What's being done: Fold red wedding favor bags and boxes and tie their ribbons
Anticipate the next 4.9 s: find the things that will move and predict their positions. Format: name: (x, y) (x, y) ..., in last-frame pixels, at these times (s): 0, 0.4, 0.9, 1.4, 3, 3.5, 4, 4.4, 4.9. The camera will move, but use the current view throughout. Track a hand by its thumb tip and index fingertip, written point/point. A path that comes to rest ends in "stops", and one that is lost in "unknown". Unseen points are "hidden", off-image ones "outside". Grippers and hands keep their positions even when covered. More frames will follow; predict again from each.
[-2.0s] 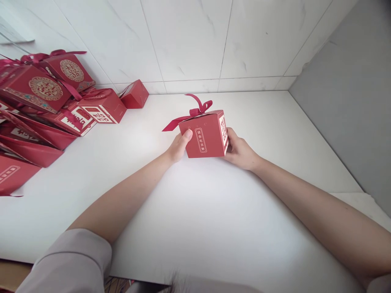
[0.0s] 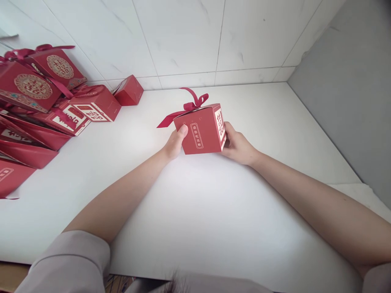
left hand: (180, 122)/(200, 122) (175, 114)/(210, 122) (175, 114)/(211, 124) (173, 123)/(197, 116) unknown
right hand: (209, 152)/(212, 128) (209, 154)/(209, 143) (208, 157)/(207, 145) (218, 148)/(215, 115) (209, 144)/(212, 112) stops

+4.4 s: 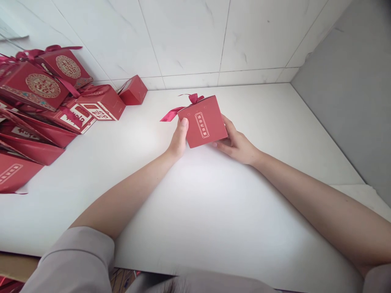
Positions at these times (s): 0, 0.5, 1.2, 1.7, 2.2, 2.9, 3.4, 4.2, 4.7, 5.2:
red favor box with ribbon bow: (203, 122) (203, 123) (203, 123) (202, 122) (197, 122) (209, 135) (208, 132) (209, 130) stops
left hand: (182, 116)/(198, 110) (183, 116)/(198, 111) (183, 116)/(199, 110) (183, 116)/(197, 110) (169, 116)/(193, 114) (179, 124)/(189, 104) (187, 112)/(207, 118) (190, 108)/(210, 113) (192, 107)/(216, 112) (190, 109)/(207, 114)
right hand: (212, 145)/(216, 110) (212, 144)/(215, 110) (212, 145)/(215, 110) (213, 144)/(216, 110) (218, 143)/(215, 113) (211, 160)/(219, 113) (209, 157)/(215, 116) stops

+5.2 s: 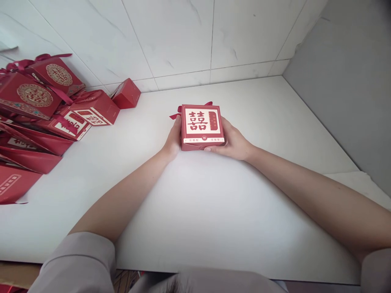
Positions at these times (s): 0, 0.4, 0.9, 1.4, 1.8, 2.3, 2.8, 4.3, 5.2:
red favor box with ribbon bow: (202, 127) (202, 127) (201, 126) (201, 126) (201, 126) (198, 132) (194, 137) (195, 127) (195, 126)
left hand: (181, 109)/(199, 113) (182, 107)/(205, 111) (179, 110)/(199, 116) (185, 109)/(204, 113) (183, 109)/(202, 113) (175, 122)/(197, 125) (168, 118)/(192, 123) (170, 110)/(194, 115) (169, 113)/(193, 115)
right hand: (205, 152)/(205, 112) (205, 151)/(205, 113) (205, 151)/(204, 113) (205, 151)/(204, 113) (204, 151)/(204, 113) (205, 160)/(214, 104) (204, 163)/(214, 106) (205, 153)/(209, 108) (203, 153)/(208, 108)

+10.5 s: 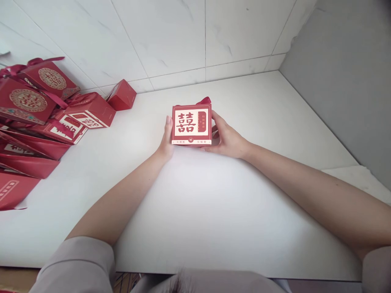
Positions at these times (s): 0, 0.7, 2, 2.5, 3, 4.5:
red favor box with ribbon bow: (192, 125) (191, 126) (191, 124) (189, 136) (193, 133) (192, 131)
left hand: (166, 111)/(190, 116) (164, 112)/(191, 117) (166, 112)/(191, 117) (163, 136)/(174, 112) (186, 146)/(187, 115) (188, 132)/(192, 126)
right hand: (199, 152)/(202, 108) (199, 152)/(202, 108) (200, 152)/(202, 108) (208, 165)/(206, 103) (203, 162)/(213, 100) (203, 152)/(208, 101)

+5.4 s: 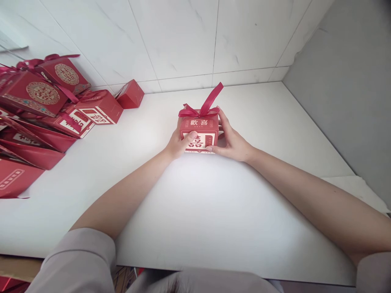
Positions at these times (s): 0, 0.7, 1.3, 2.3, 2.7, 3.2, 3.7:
left hand: (194, 133)/(197, 126) (195, 133)/(196, 122) (194, 133)/(197, 122) (194, 131)/(200, 127) (194, 131)/(201, 128) (200, 154)/(191, 112) (198, 150)/(190, 112)

